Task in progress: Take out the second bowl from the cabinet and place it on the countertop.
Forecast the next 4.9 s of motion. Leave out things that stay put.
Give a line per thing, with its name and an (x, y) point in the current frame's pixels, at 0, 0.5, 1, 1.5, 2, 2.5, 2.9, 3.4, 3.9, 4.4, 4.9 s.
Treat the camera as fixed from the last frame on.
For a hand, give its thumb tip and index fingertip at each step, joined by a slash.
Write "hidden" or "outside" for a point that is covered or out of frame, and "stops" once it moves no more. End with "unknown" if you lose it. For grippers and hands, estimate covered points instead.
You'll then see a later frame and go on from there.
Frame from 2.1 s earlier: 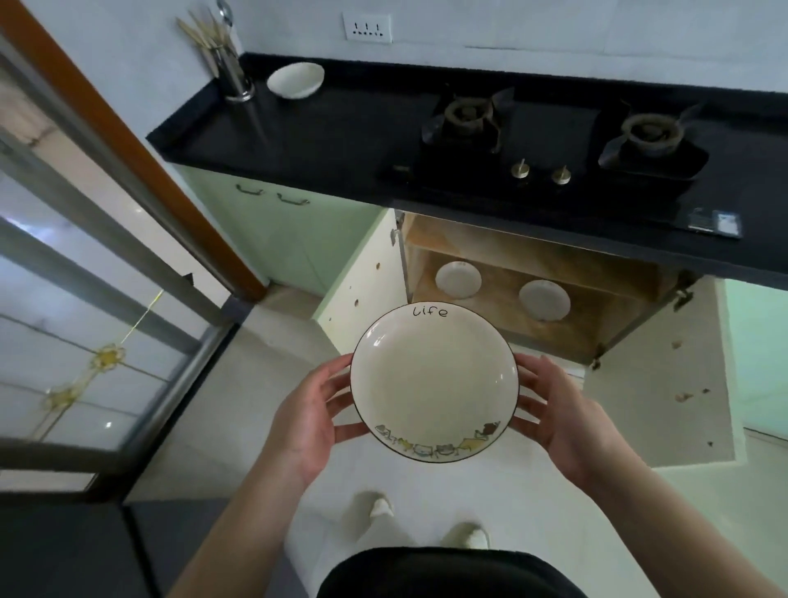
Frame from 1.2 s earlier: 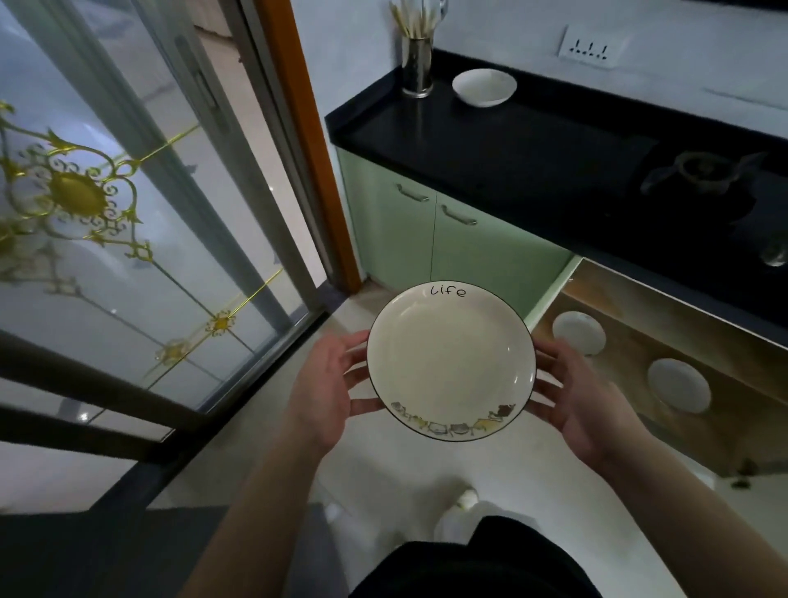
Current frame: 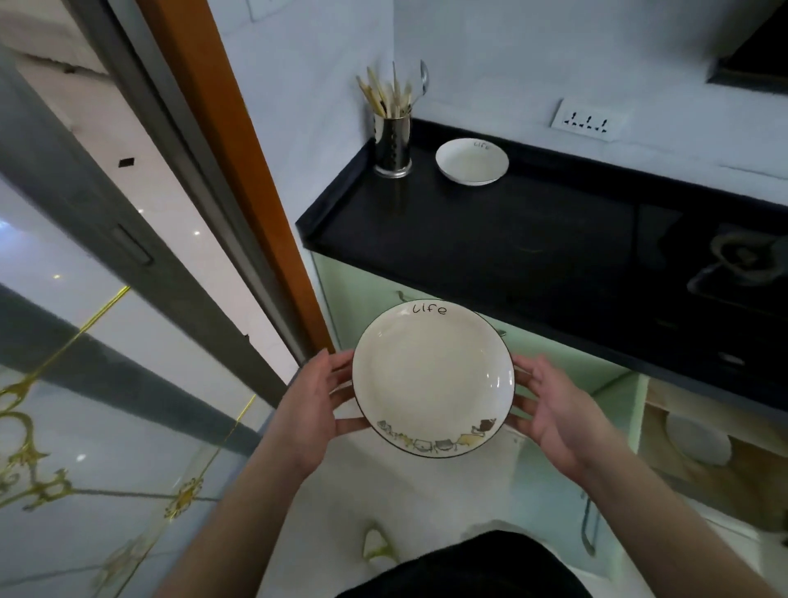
white "Life" bowl: (433, 379) (504, 306) (521, 266) (518, 243) (528, 240) (534, 240) (543, 221) (555, 206) (560, 198) stops
left hand: (328, 352)/(361, 354) (440, 257)/(454, 265) (463, 219)/(476, 229) (473, 194)/(484, 203) (491, 195)/(498, 208) (496, 197)/(500, 210) (506, 184)/(502, 196) (517, 171)/(519, 184) (525, 166)/(523, 177) (525, 169)/(522, 177) (490, 215)/(485, 208)
right hand: (528, 357)/(499, 359) (600, 292)/(571, 295) (599, 249)/(576, 256) (578, 231)/(566, 244) (588, 228)/(572, 236) (598, 226)/(580, 237) (606, 206)/(592, 219) (619, 189)/(606, 204) (622, 184)/(610, 198) (617, 186)/(612, 198) (577, 212)/(579, 215)

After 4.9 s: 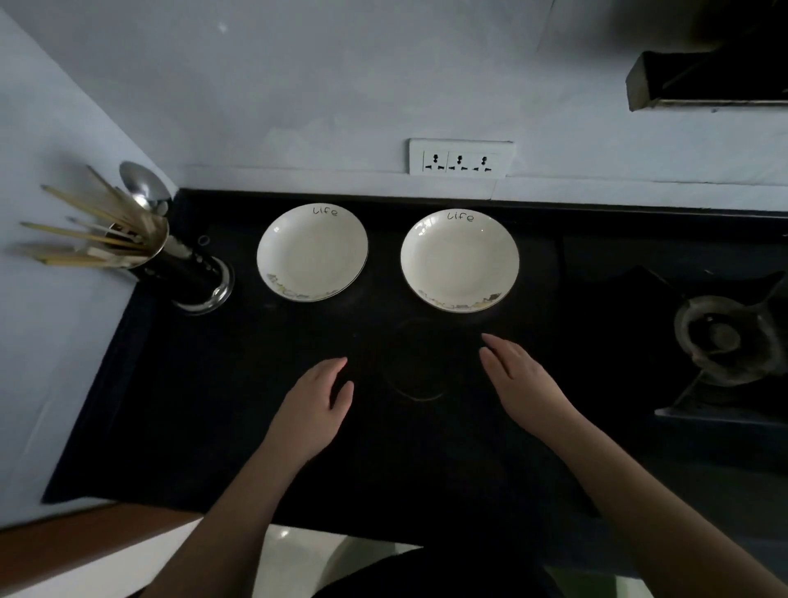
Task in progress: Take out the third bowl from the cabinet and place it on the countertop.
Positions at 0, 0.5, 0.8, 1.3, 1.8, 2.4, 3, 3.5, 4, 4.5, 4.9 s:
left hand: (351, 383)/(345, 354) (326, 456)/(324, 407) (289, 520)/(298, 448) outside outside outside outside outside outside outside outside
right hand: (479, 351)/(484, 332) (415, 461)/(433, 414) (367, 550)/(400, 488) outside outside outside outside outside outside outside outside

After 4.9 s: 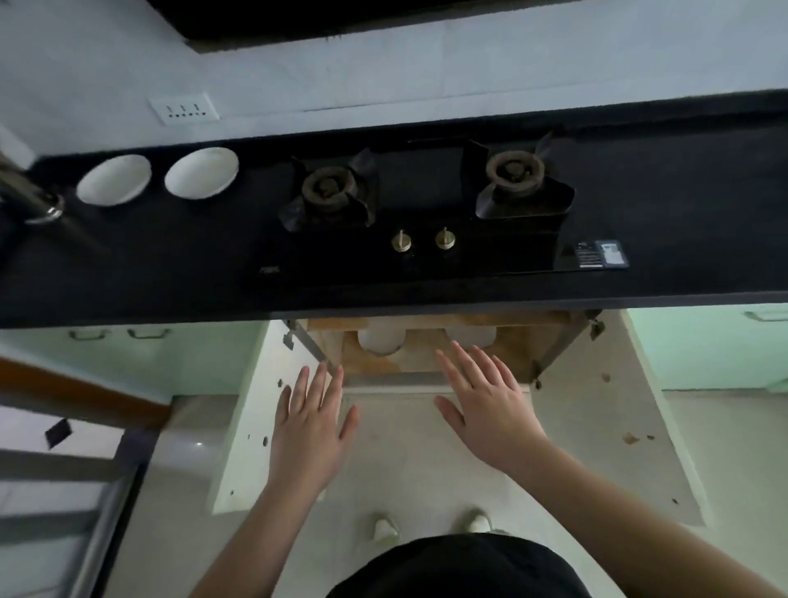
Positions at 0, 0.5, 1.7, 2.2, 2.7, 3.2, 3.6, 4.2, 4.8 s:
left hand: (353, 404)/(335, 365) (315, 411)/(306, 378) (372, 339)/(361, 323) (369, 339)/(362, 322) (368, 349)/(361, 329) (377, 374)/(373, 352) (378, 373)/(377, 352) (382, 365)/(381, 363) (359, 348)/(368, 350)
right hand: (437, 395)/(441, 349) (378, 400)/(387, 359) (388, 341)/(388, 325) (390, 345)/(390, 325) (387, 364)/(379, 347) (390, 362)/(385, 346) (400, 367)/(395, 350) (396, 352)/(395, 347) (407, 341)/(403, 345)

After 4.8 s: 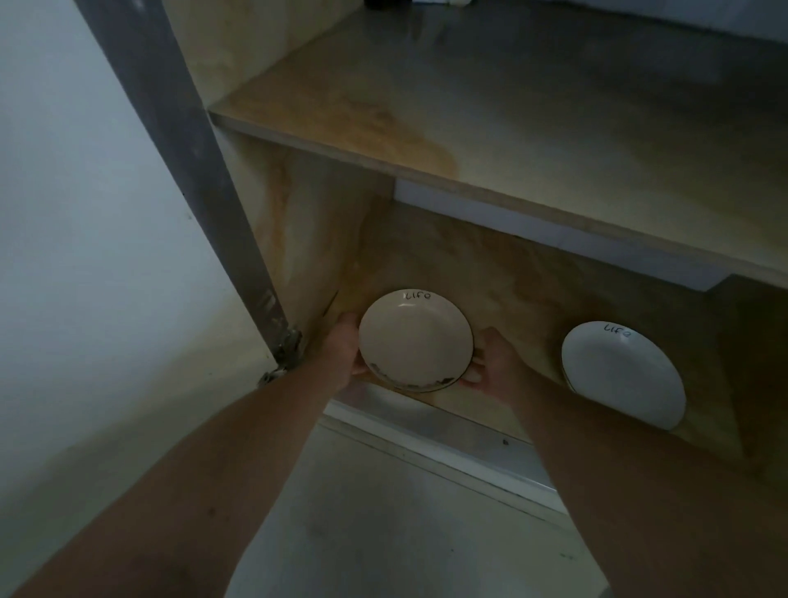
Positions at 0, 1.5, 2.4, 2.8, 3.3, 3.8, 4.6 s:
left hand: (363, 311)/(378, 326) outside unknown
right hand: (476, 338)/(464, 342) outside unknown

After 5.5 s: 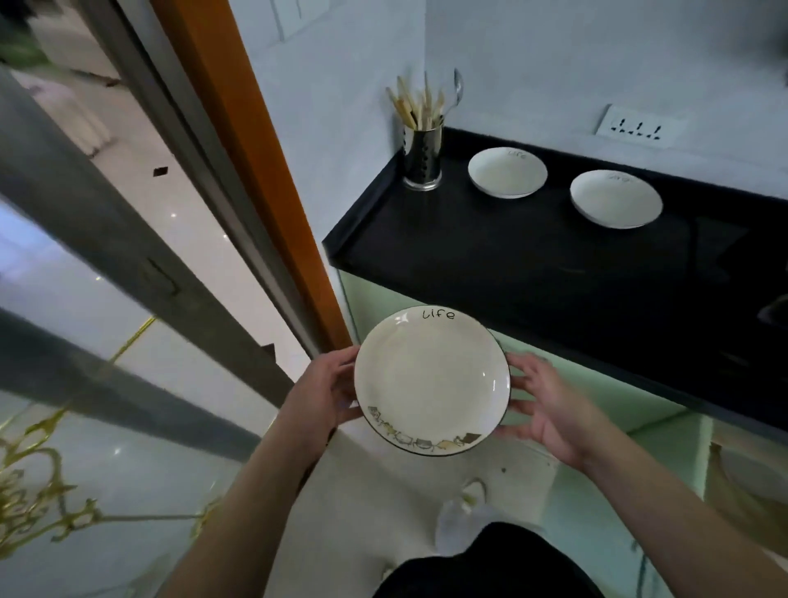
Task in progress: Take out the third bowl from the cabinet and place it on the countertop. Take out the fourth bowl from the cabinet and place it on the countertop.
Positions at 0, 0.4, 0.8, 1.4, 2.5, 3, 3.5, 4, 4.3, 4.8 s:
white "Life" bowl: (431, 380) (464, 307) (466, 286) (457, 269) (468, 252) (474, 248) stops
left hand: (368, 367)/(382, 356) (423, 277)/(418, 285) (419, 247)/(426, 248) (415, 227)/(423, 235) (420, 215)/(426, 228) (425, 215)/(425, 216) (446, 229)/(447, 210) (434, 222)/(439, 200) (454, 245)/(472, 222) (557, 358)/(603, 335)
right hand: (517, 354)/(493, 360) (545, 286)/(522, 295) (529, 277)/(513, 289) (511, 259)/(501, 275) (523, 237)/(513, 251) (521, 244)/(522, 247) (501, 228)/(507, 225) (469, 245)/(488, 230) (474, 260)/(505, 251) (580, 426)/(646, 437)

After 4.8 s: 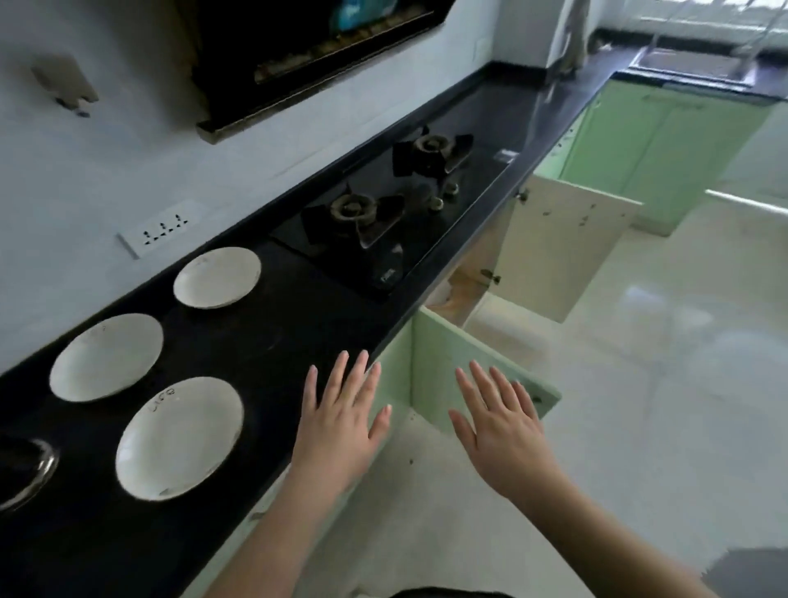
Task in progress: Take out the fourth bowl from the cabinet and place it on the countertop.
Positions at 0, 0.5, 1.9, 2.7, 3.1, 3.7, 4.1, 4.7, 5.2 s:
left hand: (388, 402)/(375, 355) (630, 419)/(619, 367) outside (677, 206)/(655, 187) (643, 193)/(613, 178) (621, 193)/(584, 194) (594, 204)/(559, 206) (536, 232)/(515, 238) (497, 256)/(478, 259)
right hand: (452, 408)/(460, 362) (706, 448)/(712, 404) outside (727, 204)/(718, 190) (672, 178)/(656, 166) (638, 172)/(611, 166) (608, 187)/(585, 179) (548, 210)/(530, 206) (506, 246)/(495, 243)

